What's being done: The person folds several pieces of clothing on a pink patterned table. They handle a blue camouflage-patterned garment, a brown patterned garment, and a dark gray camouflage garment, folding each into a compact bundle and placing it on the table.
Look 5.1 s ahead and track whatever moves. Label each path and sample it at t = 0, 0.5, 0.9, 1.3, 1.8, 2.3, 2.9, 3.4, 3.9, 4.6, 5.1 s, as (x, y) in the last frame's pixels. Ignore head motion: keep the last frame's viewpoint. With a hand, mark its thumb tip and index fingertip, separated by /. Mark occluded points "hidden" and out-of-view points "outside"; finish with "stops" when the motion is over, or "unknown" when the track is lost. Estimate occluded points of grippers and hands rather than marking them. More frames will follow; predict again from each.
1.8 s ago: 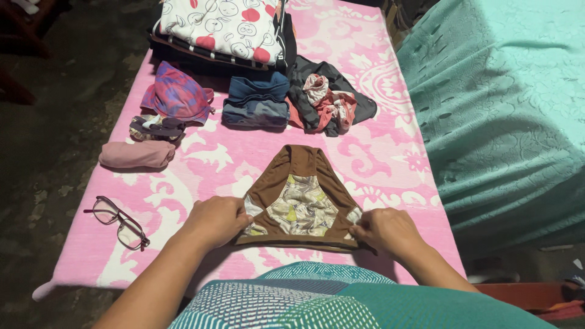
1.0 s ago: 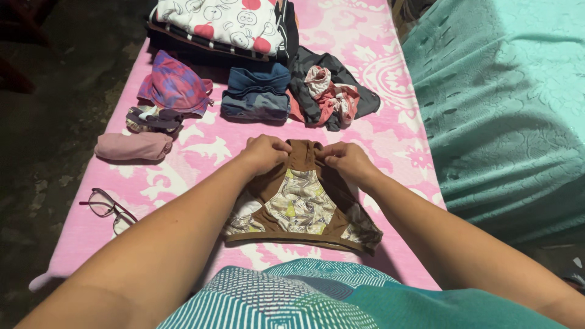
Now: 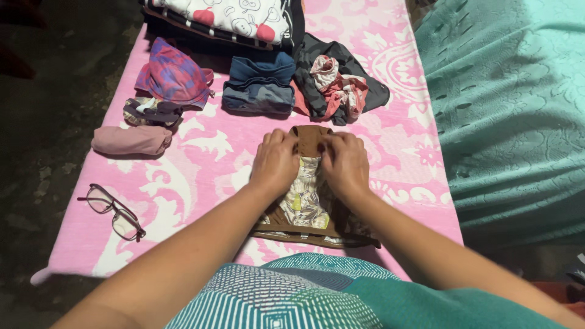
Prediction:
brown underwear with leaf-print panels: (308, 192) (307, 190) (305, 193) (306, 195) (304, 194) (304, 191) (307, 183) (305, 184) (305, 183) (297, 182) (297, 179)
left hand: (298, 157)/(295, 140) (251, 231)/(250, 220) (242, 232)/(248, 223) (227, 227)/(230, 221) (239, 241)/(241, 236) (229, 223)/(235, 220) (241, 180)/(242, 184) (240, 187)/(229, 193) (298, 203)/(294, 175) (285, 161)/(286, 153) (280, 141)/(287, 133)
right hand: (327, 155)/(328, 140) (347, 245)/(349, 233) (348, 248)/(339, 230) (356, 254)/(349, 240) (361, 257)/(356, 242) (370, 236)/(367, 233) (376, 206)/(370, 206) (367, 212)/(370, 211) (332, 189)/(332, 183) (311, 187)/(308, 162) (305, 191)/(307, 162)

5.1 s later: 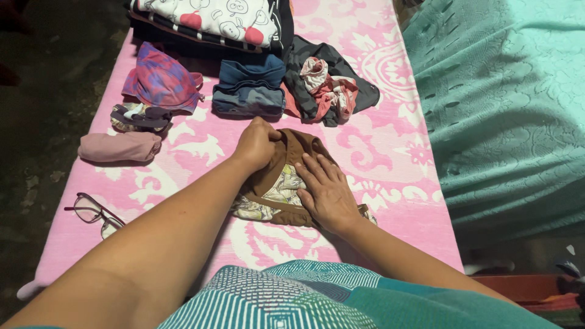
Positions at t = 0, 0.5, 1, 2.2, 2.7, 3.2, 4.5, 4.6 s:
brown underwear with leaf-print panels: (290, 181) (297, 177) (295, 184) (299, 175) (297, 175) (299, 163) (331, 206) (333, 202)
left hand: (272, 143)/(279, 135) (276, 211)/(282, 196) (251, 215)/(260, 202) (243, 172)/(246, 165) (263, 195)/(273, 187) (267, 165)/(262, 161) (334, 186)/(335, 199) (332, 187)/(334, 201)
right hand: (298, 193)/(299, 163) (313, 211)/(315, 187) (339, 226)/(334, 211) (352, 185)/(354, 179) (321, 203)/(317, 192) (328, 173)/(341, 164) (338, 156)/(322, 151) (341, 152)/(330, 149)

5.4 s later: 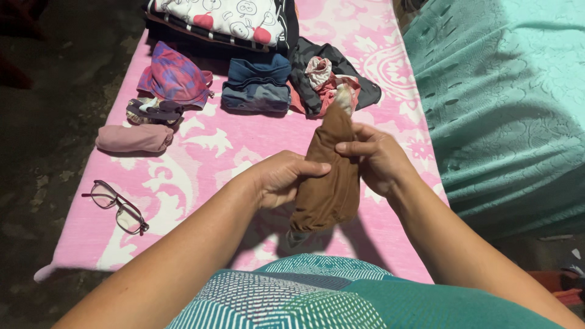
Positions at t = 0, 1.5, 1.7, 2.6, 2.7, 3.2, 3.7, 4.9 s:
brown underwear with leaf-print panels: (329, 172) (312, 149) (312, 142) (315, 162) (315, 162) (318, 174) (310, 153) (317, 143)
left hand: (324, 165)/(335, 170) (306, 152)/(316, 141) (310, 152)/(314, 132) (320, 177)/(326, 138) (323, 174)/(323, 140) (327, 160)/(333, 155) (305, 135)/(314, 137) (304, 133)/(314, 131)
right hand: (342, 148)/(337, 132) (316, 191)/(313, 176) (318, 175)/(319, 164) (318, 137)/(331, 157) (318, 140)/(335, 156) (325, 137)/(329, 151) (319, 182)/(309, 162) (343, 129)/(330, 132)

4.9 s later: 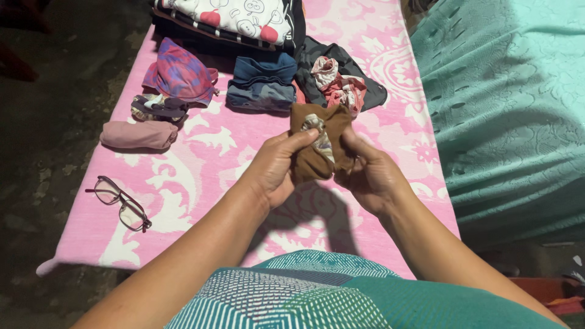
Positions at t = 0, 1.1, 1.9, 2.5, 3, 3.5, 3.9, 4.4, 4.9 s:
brown underwear with leaf-print panels: (322, 143) (316, 136) (336, 157) (321, 150) (324, 156) (325, 161) (331, 165) (301, 133) (297, 135)
left hand: (310, 132)/(319, 130) (310, 140)/(308, 128) (321, 153)/(328, 146) (301, 131)/(298, 124) (325, 155)/(321, 135) (315, 125)/(321, 135) (310, 126)/(333, 136) (263, 86)/(295, 107) (245, 91)/(290, 103)
right hand: (349, 129)/(335, 132) (323, 143)/(324, 144) (333, 136)/(331, 154) (337, 140)/(326, 144) (332, 132)/(336, 123) (331, 128)/(329, 124) (341, 127)/(329, 133) (312, 150)/(316, 157) (321, 158)/(307, 158)

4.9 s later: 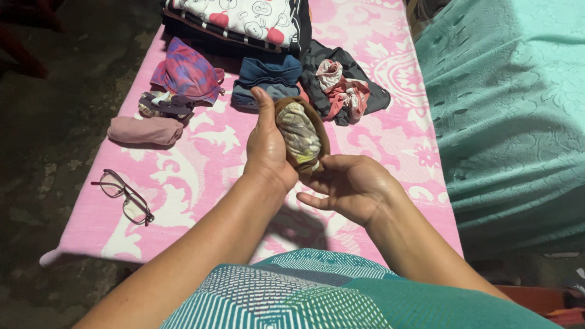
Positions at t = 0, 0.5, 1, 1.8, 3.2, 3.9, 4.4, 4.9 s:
brown underwear with leaf-print panels: (302, 135) (307, 134) (310, 140) (305, 150) (319, 132) (308, 147) (306, 147) (300, 149)
left hand: (252, 91)/(295, 104) (256, 84)/(310, 97) (300, 121)/(286, 102) (291, 110)/(295, 117) (301, 115)/(296, 97) (289, 112)/(296, 114) (281, 111)/(284, 115) (271, 108)/(278, 115)
right hand: (324, 159)/(310, 159) (338, 154)/(310, 152) (337, 157)/(324, 165) (335, 157)/(321, 168) (348, 145)/(336, 147) (327, 164)/(321, 163) (333, 155)/(324, 158) (331, 152)/(336, 152)

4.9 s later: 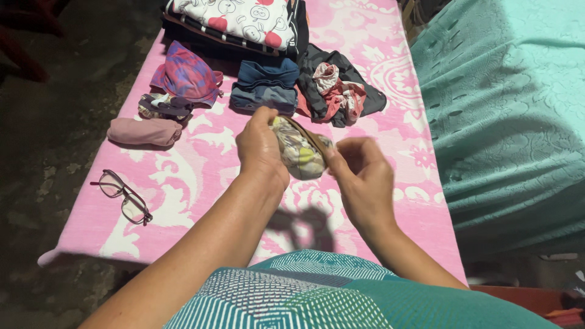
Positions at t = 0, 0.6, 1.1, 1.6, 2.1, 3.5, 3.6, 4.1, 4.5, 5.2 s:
brown underwear with leaf-print panels: (300, 147) (293, 147) (287, 130) (302, 128) (299, 140) (161, 162) (165, 165) (143, 104) (156, 105) (156, 105)
left hand: (271, 106)/(278, 114) (270, 99)/(283, 113) (247, 79)/(266, 91) (278, 77)/(291, 98) (260, 75)/(281, 102) (157, 155)/(164, 149) (163, 155)/(168, 151) (130, 85)/(136, 88) (173, 106)/(140, 89) (187, 112)/(144, 86)
right hand: (330, 150)/(336, 151) (319, 154)/(316, 162) (327, 160)/(322, 163) (335, 142)/(331, 152) (340, 161)/(322, 164) (301, 179)/(290, 180) (297, 179)/(287, 181) (289, 180)/(281, 183) (289, 183)/(281, 187) (315, 168)/(317, 159)

